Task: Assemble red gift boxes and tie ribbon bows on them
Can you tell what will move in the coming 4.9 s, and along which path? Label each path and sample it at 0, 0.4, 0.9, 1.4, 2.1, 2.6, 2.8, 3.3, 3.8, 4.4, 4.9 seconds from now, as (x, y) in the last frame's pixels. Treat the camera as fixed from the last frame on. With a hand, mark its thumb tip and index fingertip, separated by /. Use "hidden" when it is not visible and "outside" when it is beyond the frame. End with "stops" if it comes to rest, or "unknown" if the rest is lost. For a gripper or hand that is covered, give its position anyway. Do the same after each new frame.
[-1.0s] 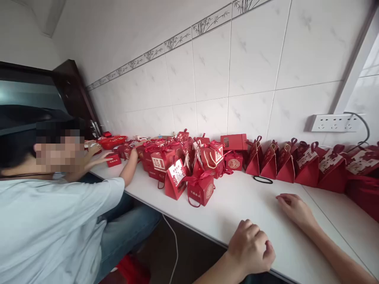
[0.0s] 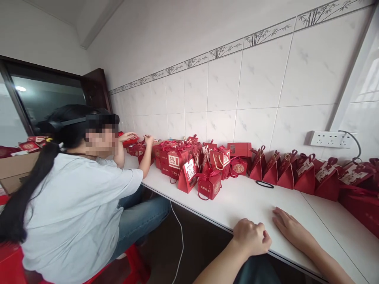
red gift box with bow and red cord handles: (209, 185) (209, 185) (209, 185) (209, 185) (209, 185) (210, 184) (208, 185) (210, 184) (219, 189) (258, 195) (269, 172)
left hand: (265, 234)/(260, 232) (266, 235)/(261, 232) (266, 235)/(261, 233) (266, 233)/(261, 234) (266, 234)/(264, 236) (216, 192)/(211, 185) (212, 187)/(197, 178) (214, 190)/(197, 179) (220, 191)/(206, 179) (257, 207)/(235, 180) (270, 186)/(260, 170)
right hand: (273, 217)/(272, 213) (275, 222)/(271, 218) (274, 219)/(271, 213) (274, 221)/(271, 214) (274, 220)/(272, 214) (273, 218)/(271, 213) (273, 219)/(272, 214) (274, 219)/(273, 215) (274, 219)/(273, 215) (272, 220)/(269, 211) (270, 179)/(282, 170)

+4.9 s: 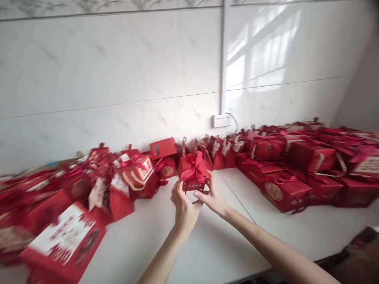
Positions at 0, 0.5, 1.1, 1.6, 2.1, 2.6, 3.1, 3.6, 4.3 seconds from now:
red gift box with bow and red cord handles: (194, 172) (203, 179) (197, 196) (199, 198) (200, 198) (201, 193) (162, 149) (163, 150) (162, 152)
left hand: (197, 194)/(183, 180) (194, 192)/(185, 180) (184, 184)/(194, 184) unknown
right hand: (194, 191)/(203, 170) (205, 187)/(214, 166) (202, 192)/(204, 175) (199, 195)/(206, 180) (198, 199)/(207, 180) (212, 181)/(206, 177) (202, 185)/(203, 191) (203, 188)/(204, 191) (205, 191)/(204, 193)

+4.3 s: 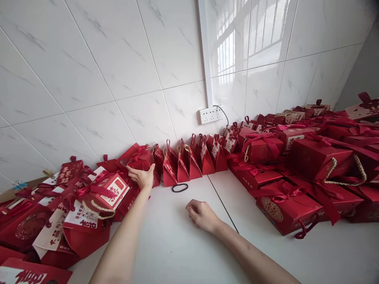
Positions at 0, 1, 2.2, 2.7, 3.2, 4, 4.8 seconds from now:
red gift box with bow and red cord handles: (141, 163) (145, 171) stops
red gift box with bow and red cord handles: (288, 207) (286, 212) (188, 239) (171, 212) (178, 210) (179, 211) (179, 214)
left hand: (155, 164)/(128, 165) (191, 236)/(193, 243) (157, 211)/(169, 206) (155, 209)/(159, 199) (175, 217)/(166, 198) (166, 212)/(170, 216) (166, 213)/(169, 219)
right hand: (190, 211)/(188, 213) (282, 208)/(288, 201) (210, 242)/(207, 205) (181, 227)/(181, 189) (188, 214)/(190, 194) (188, 203)/(198, 213) (188, 204)/(197, 210)

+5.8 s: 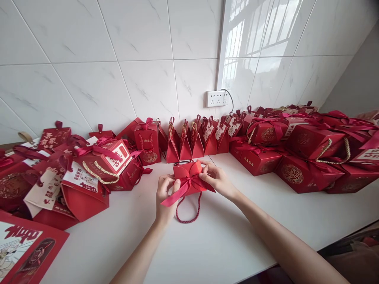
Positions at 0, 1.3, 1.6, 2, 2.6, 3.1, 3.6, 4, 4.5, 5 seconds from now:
red gift box with bow and red cord handles: (189, 179) (186, 180) (186, 180) (188, 182) (195, 167) (190, 179) (190, 178) (191, 171) (236, 191) hidden
left hand: (178, 179)/(178, 186) (197, 197)/(197, 200) (197, 197)/(197, 200) (157, 175)/(160, 180) (170, 191)/(173, 169) (179, 190)/(180, 189) (191, 198)/(196, 203) (166, 180)/(168, 179) (186, 189)/(190, 192) (215, 205)/(219, 199)
right hand: (198, 173)/(205, 178) (190, 201)/(200, 161) (190, 201)/(200, 161) (195, 180)/(199, 161) (213, 166)/(199, 162) (193, 194)/(204, 166) (191, 196)/(202, 166) (209, 162)/(199, 164) (248, 180)/(226, 190) unknown

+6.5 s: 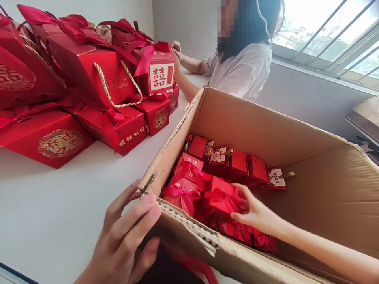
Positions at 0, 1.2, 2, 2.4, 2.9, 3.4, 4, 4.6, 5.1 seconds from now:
red gift box with ribbon and gold rope handles: (95, 73) (95, 73) (95, 73) (91, 85) (93, 91) hidden hidden hidden hidden
left hand: (153, 229)/(164, 211) (158, 227)/(159, 207) outside outside outside unknown

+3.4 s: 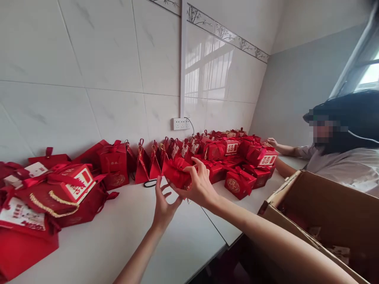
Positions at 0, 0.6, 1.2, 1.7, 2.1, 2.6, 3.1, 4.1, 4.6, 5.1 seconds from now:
red gift box with ribbon and gold rope handles: (178, 173) (160, 198) (153, 199) (154, 201) (162, 199) (152, 204) (153, 205) (159, 233) (160, 219) (162, 218)
left hand: (182, 195)/(163, 177) (153, 210)/(145, 186) (140, 198)/(135, 188) (144, 197)/(142, 197) (108, 198)/(110, 199) (92, 191)/(95, 193) (145, 161)/(146, 150) (151, 220)/(145, 230) (153, 205)/(148, 210) (149, 198)/(149, 201)
right hand: (178, 190)/(184, 174) (171, 182)/(168, 178) (162, 188)/(166, 191) (166, 182)/(169, 190) (191, 167)/(192, 174) (196, 159)/(196, 163) (155, 145)/(148, 144) (164, 209)/(163, 210) (163, 197)/(163, 198) (163, 195)/(165, 197)

